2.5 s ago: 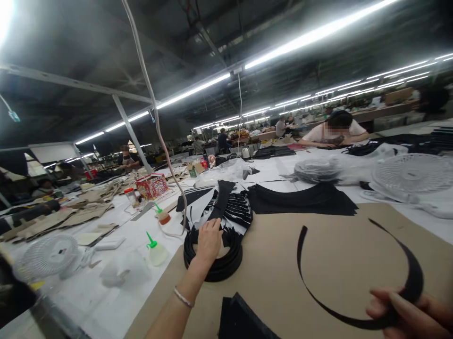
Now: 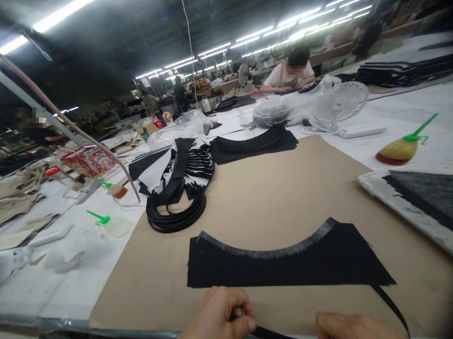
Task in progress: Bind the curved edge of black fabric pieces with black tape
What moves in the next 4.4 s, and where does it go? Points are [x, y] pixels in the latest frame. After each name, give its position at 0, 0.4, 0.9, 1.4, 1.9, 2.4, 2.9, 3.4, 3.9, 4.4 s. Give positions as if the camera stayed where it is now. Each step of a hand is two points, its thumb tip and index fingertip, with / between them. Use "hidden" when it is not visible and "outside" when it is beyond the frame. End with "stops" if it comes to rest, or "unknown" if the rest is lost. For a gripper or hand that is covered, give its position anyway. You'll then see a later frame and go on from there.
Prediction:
curved black tape strip: [273, 334] [290, 298] [277, 279] [275, 278] [272, 264] [269, 259] stops
left hand: [248, 325]/[256, 328] [250, 293]/[254, 301] [251, 277]/[256, 284] [258, 271]/[259, 279] [254, 260]/[252, 266] [252, 253]/[250, 260] stops

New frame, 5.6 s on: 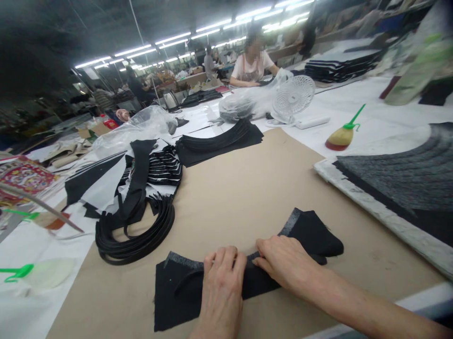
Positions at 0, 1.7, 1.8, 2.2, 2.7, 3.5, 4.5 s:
right hand: [260, 256]/[265, 258] [284, 239]/[290, 243] [285, 239]/[289, 243] [288, 240]/[294, 246] [289, 239]/[293, 243] [289, 240]/[291, 232] [302, 222]/[293, 214]

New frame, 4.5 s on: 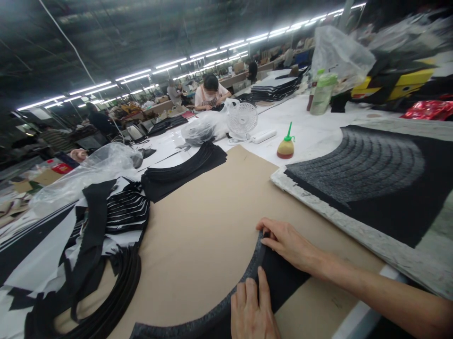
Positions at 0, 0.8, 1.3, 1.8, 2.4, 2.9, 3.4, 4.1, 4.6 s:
curved black tape strip: [234, 301] [234, 299] [233, 304] [225, 310] [216, 316] [213, 318] [207, 324] [213, 318] [212, 319]
left hand: [256, 294]/[258, 270] [256, 294]/[258, 268] [260, 299]/[259, 268] [227, 334]/[235, 306] outside/[169, 338] outside/[166, 336] outside/[140, 329] outside [150, 336]/outside
right hand: [267, 240]/[258, 234] [267, 238]/[265, 238] [281, 252]/[266, 246] unknown

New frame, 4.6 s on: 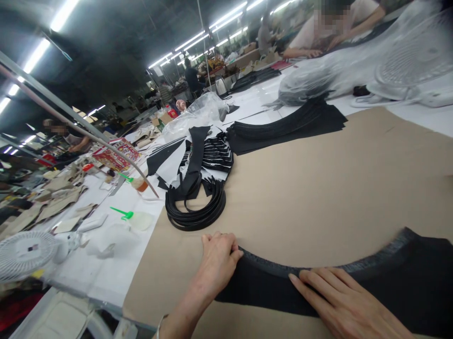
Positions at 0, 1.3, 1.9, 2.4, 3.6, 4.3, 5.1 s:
left hand: [238, 250]/[237, 256] [240, 250]/[236, 252] [223, 247]/[223, 246] [219, 246]/[223, 247] stops
right hand: [330, 304]/[293, 282] [311, 296]/[277, 277] [265, 278]/[250, 266] stops

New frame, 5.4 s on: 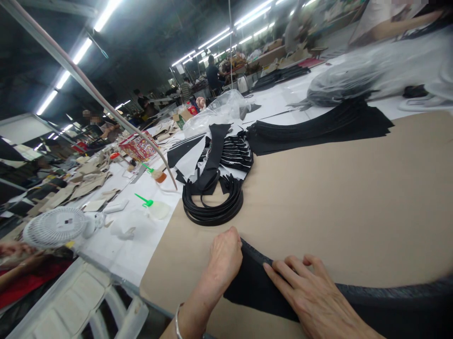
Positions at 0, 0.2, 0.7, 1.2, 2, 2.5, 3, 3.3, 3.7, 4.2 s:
curved black tape strip: [341, 296] [343, 297] [344, 299] [334, 297] [321, 291] [318, 287] hidden hidden hidden hidden
black fabric piece with curved edge: [348, 315] [348, 315] [348, 315] [348, 315] [332, 307] [328, 303] [322, 304] [320, 302] [317, 300] [313, 299]
left hand: [236, 242]/[240, 245] [236, 243]/[235, 237] [238, 262]/[251, 252] [241, 252]/[254, 237] [243, 247]/[250, 248] [236, 238]/[244, 241] [231, 245]/[243, 243] [229, 247]/[242, 241] [228, 249]/[240, 243] [225, 249]/[235, 241]
right hand: [289, 287]/[266, 269] [292, 289]/[266, 269] [288, 285]/[267, 267] [269, 266]/[260, 253] [259, 253]/[252, 250] [252, 246]/[245, 244] [250, 245]/[242, 245] [251, 248]/[241, 243] [251, 249]/[241, 243] [252, 253]/[238, 240]

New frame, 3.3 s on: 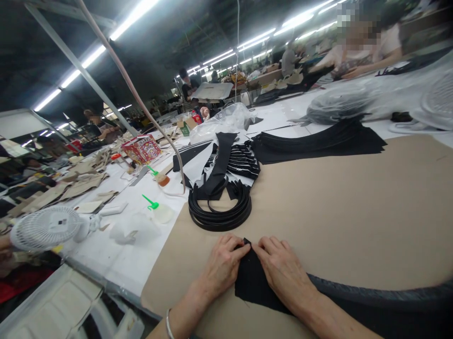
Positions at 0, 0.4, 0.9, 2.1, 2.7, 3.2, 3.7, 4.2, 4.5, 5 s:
black fabric piece with curved edge: [338, 311] [335, 308] [331, 307] [336, 305] [348, 305] [352, 306] [355, 306] [357, 302] [356, 297] [354, 295]
left hand: [241, 253]/[254, 247] [240, 255]/[252, 249] [236, 255]/[247, 247] [235, 257]/[248, 246] [254, 256]/[265, 250] [259, 253]/[272, 258] [259, 251]/[275, 259] [263, 257]/[276, 260] [263, 261]/[275, 261] [257, 274]/[277, 264]
right hand: [263, 255]/[252, 249] [264, 256]/[252, 249] [264, 260]/[249, 246] [262, 261]/[244, 240] [274, 263]/[269, 253] [280, 264]/[275, 261] [287, 266]/[280, 268] [292, 267]/[284, 273] stops

